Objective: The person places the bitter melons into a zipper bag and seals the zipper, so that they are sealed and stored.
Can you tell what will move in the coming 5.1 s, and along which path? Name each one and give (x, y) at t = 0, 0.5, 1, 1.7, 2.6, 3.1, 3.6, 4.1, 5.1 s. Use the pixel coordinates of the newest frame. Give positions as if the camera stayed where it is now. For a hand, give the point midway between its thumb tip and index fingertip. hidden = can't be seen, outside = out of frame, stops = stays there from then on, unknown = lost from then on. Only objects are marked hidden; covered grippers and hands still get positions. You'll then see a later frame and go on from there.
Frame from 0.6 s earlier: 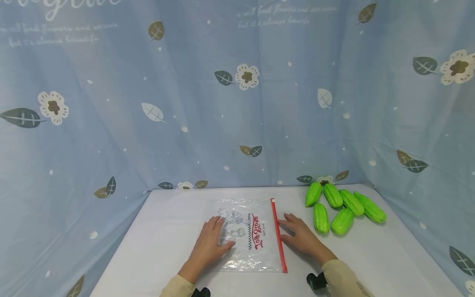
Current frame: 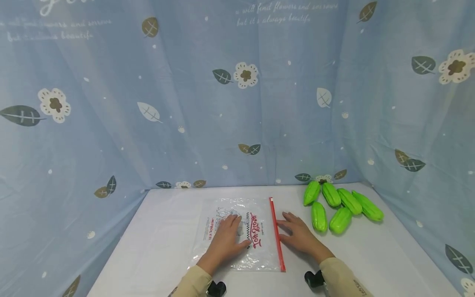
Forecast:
left hand: (243, 231) (257, 229) (264, 225) (268, 222) (268, 223) (267, 223) (268, 226) stops

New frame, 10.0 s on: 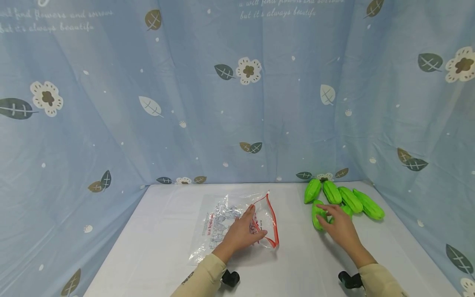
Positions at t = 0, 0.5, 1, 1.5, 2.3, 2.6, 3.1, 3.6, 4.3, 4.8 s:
green bitter melon: (319, 214) (319, 215) (316, 216) (304, 220) (302, 221) (299, 223) (298, 223) (298, 223) (292, 221) (284, 221)
right hand: (316, 213) (317, 213) (314, 215) (301, 222) (297, 222) (294, 223) (294, 223) (294, 222) (289, 222) (282, 223)

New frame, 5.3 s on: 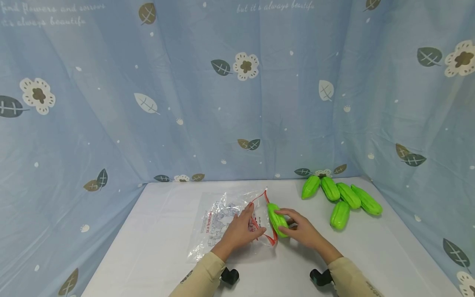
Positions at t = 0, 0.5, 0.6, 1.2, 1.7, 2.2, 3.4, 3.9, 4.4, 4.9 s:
green bitter melon: (278, 220) (274, 222) (274, 222) (270, 221) (268, 221) stops
right hand: (275, 221) (272, 220) (271, 220) (269, 220) (266, 221) (263, 221) (264, 221) (274, 219) (285, 219) (296, 218)

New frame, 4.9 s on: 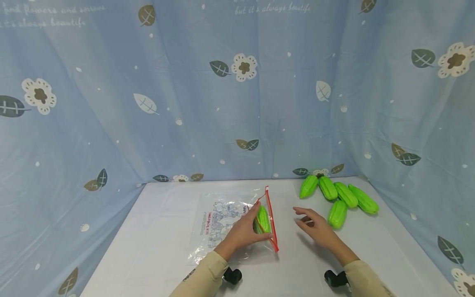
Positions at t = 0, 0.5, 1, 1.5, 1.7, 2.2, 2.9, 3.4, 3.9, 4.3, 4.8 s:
green bitter melon: (338, 214) (338, 214) (338, 214) (338, 214) (338, 214) (338, 215) (334, 215) (326, 217) (318, 219) (310, 220) (301, 220)
right hand: (294, 217) (308, 215) (319, 212) (330, 209) (333, 209) (338, 211) (334, 213) (324, 216) (316, 218) (308, 218) (300, 219)

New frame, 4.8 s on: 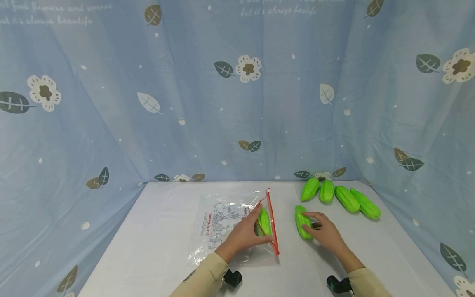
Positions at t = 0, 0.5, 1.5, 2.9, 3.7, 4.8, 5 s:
green bitter melon: (304, 223) (298, 224) (295, 224) (286, 225) (278, 224) (274, 221) (272, 221)
right hand: (301, 222) (295, 223) (292, 224) (284, 226) (276, 224) (272, 220) (271, 220)

